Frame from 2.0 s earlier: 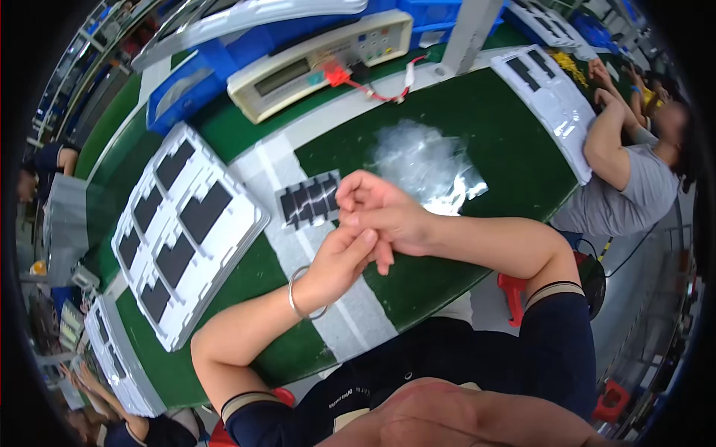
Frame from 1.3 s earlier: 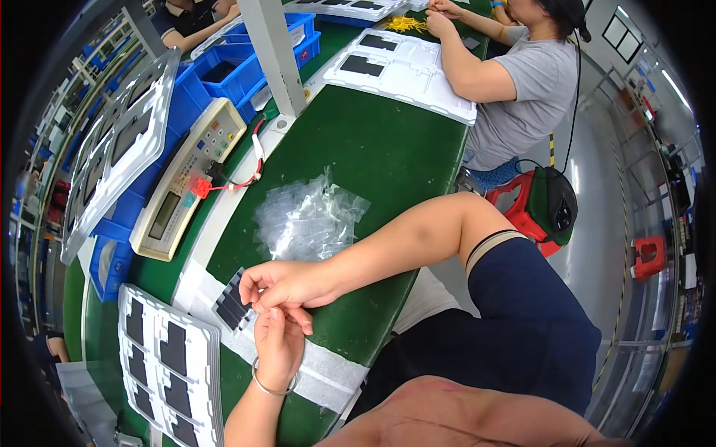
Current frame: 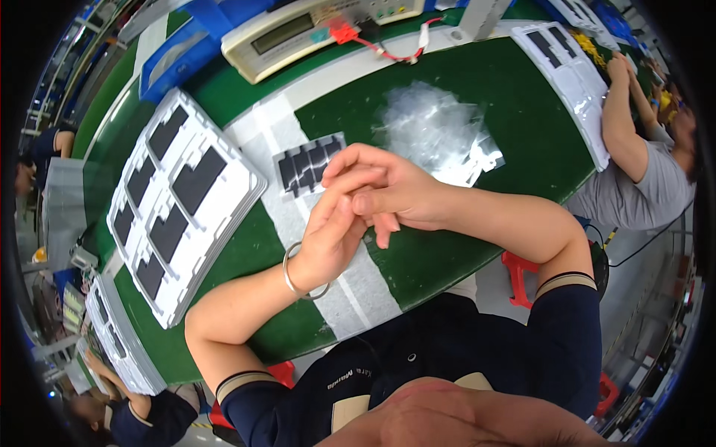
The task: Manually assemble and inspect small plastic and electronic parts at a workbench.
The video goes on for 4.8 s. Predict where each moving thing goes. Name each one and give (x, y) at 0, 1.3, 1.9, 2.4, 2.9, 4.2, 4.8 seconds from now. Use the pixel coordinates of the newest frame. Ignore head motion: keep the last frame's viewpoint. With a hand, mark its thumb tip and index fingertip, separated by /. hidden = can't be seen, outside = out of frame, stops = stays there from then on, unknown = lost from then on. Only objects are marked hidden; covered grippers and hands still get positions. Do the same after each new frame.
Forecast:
left hand: (344, 196)/(381, 167) (385, 227)/(397, 174) (321, 186)/(370, 208) (323, 189)/(368, 204) (321, 189)/(365, 204) (330, 182)/(353, 170) (327, 184)/(354, 176)
right hand: (349, 199)/(328, 176) (358, 206)/(323, 163) (348, 225)/(309, 195) (344, 224)/(308, 190) (343, 225)/(306, 189) (338, 209)/(323, 176) (338, 210)/(322, 181)

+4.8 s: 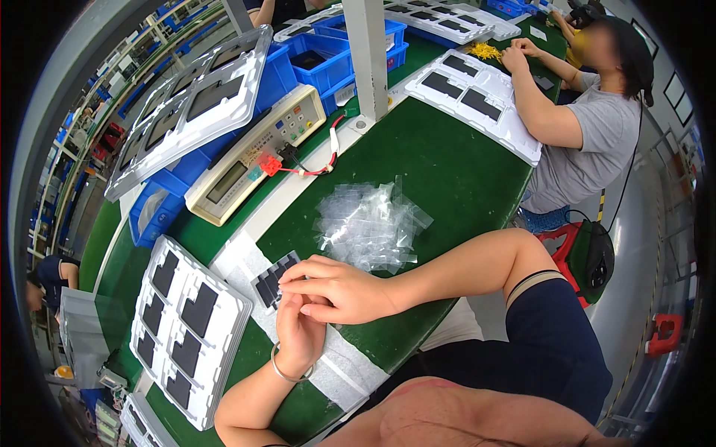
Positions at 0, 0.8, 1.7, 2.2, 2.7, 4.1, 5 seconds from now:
left hand: (293, 294)/(311, 281) (290, 288)/(310, 279) (294, 289)/(310, 280) (290, 290)/(310, 281) (292, 289)/(309, 277) (307, 291)/(325, 287) (302, 292)/(316, 289)
right hand: (307, 310)/(287, 292) (306, 308)/(285, 291) (306, 307)/(284, 291) (306, 307)/(283, 291) (306, 307)/(283, 292) (316, 287)/(292, 293) (309, 294)/(285, 296)

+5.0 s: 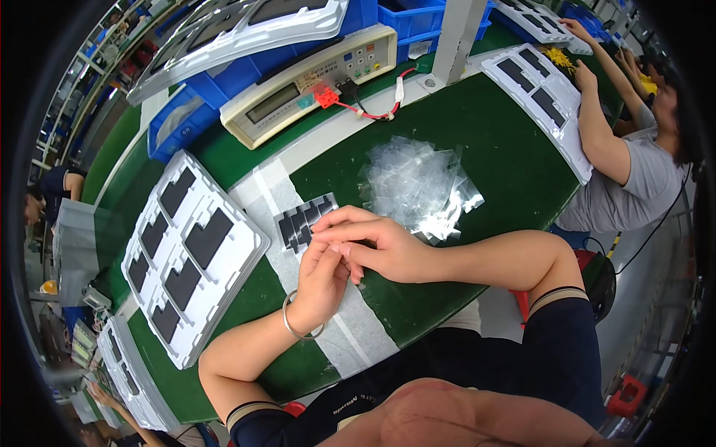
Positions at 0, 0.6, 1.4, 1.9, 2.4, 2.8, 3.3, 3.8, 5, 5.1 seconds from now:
left hand: (332, 241)/(349, 241) (330, 240)/(346, 231) (323, 242)/(344, 226) (326, 234)/(344, 218) (342, 248)/(347, 246) (340, 247)/(346, 249) (343, 249)/(346, 254) (343, 249)/(345, 250) (346, 240)/(358, 242) (343, 239)/(357, 244)
right hand: (343, 246)/(315, 241) (334, 250)/(314, 246) (331, 258)/(316, 246) (337, 252)/(322, 226) (361, 273)/(339, 233) (359, 266)/(337, 228) (358, 265)/(334, 233) (360, 265)/(335, 234) (584, 171)/(605, 140) (563, 167)/(580, 131)

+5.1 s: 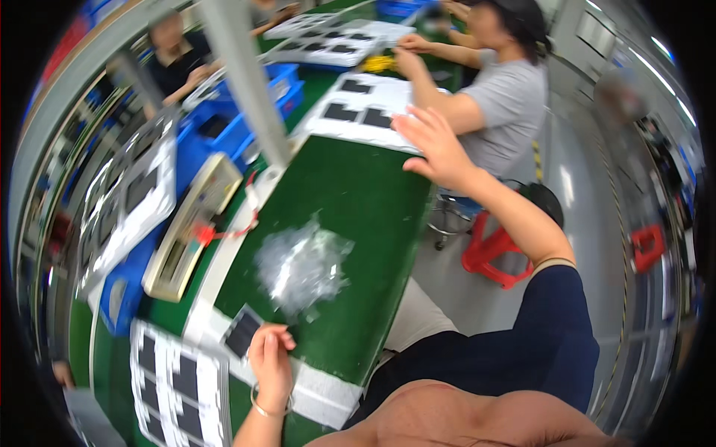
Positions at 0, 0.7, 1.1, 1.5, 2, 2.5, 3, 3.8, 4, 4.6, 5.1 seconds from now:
left hand: (270, 333)/(284, 330) (287, 340)/(278, 320) (281, 341)/(284, 324) (279, 339)/(284, 326) (280, 340)/(285, 327) (281, 340)/(285, 327) (282, 340)/(288, 327) (282, 340)/(288, 325) (282, 340)/(290, 327) (285, 343)/(293, 331) (291, 347)/(296, 338)
right hand: (407, 166)/(402, 128) (293, 338)/(278, 345) (291, 339)/(280, 336) (290, 340)/(280, 338) (290, 339)/(282, 337) (292, 338)/(283, 339) (291, 337)/(285, 339) (292, 337)/(284, 338) (291, 336)/(283, 339) (294, 343)/(285, 342) (297, 345)/(291, 345)

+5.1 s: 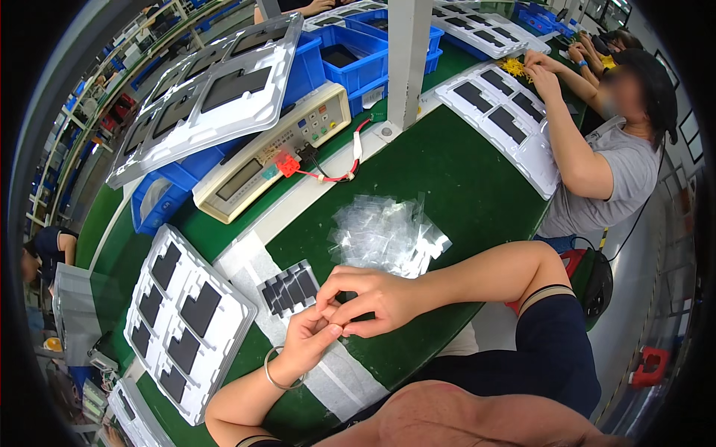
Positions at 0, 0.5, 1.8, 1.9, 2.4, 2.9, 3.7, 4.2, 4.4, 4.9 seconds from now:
left hand: (338, 327)/(347, 319) (351, 345)/(355, 325) (325, 309)/(349, 310) (325, 311)/(348, 313) (343, 339)/(357, 334) (346, 347)/(355, 345) (345, 348)/(358, 341) (331, 346)/(350, 343) (328, 344)/(348, 342) (326, 337)/(346, 334)
right hand: (347, 329)/(341, 327) (358, 344)/(349, 334) (354, 321)/(341, 323) (354, 323)/(341, 324) (360, 340)/(356, 339) (362, 344)/(354, 349) (359, 347)/(339, 357) (362, 353)/(334, 353) (362, 352)/(330, 351) (360, 348)/(325, 346)

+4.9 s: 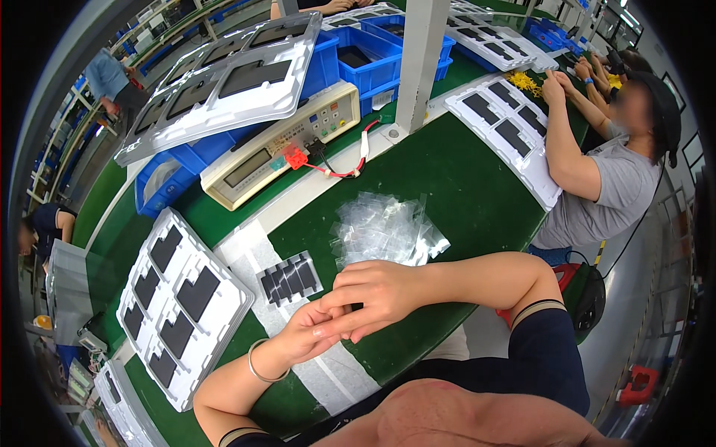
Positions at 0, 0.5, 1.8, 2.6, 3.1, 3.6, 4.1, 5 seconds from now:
left hand: (322, 326)/(342, 325) (329, 319)/(346, 316) (327, 312)/(351, 300) (323, 319)/(342, 313) (343, 322)/(341, 328) (344, 324)/(343, 330) (358, 343)/(345, 355) (347, 366)/(354, 376)
right hand: (355, 340)/(321, 335) (353, 337)/(320, 331) (352, 334)/(317, 326) (352, 329)/(319, 320) (581, 174)/(618, 136) (571, 190)/(623, 155) (362, 261)/(345, 252) (308, 285)/(285, 251)

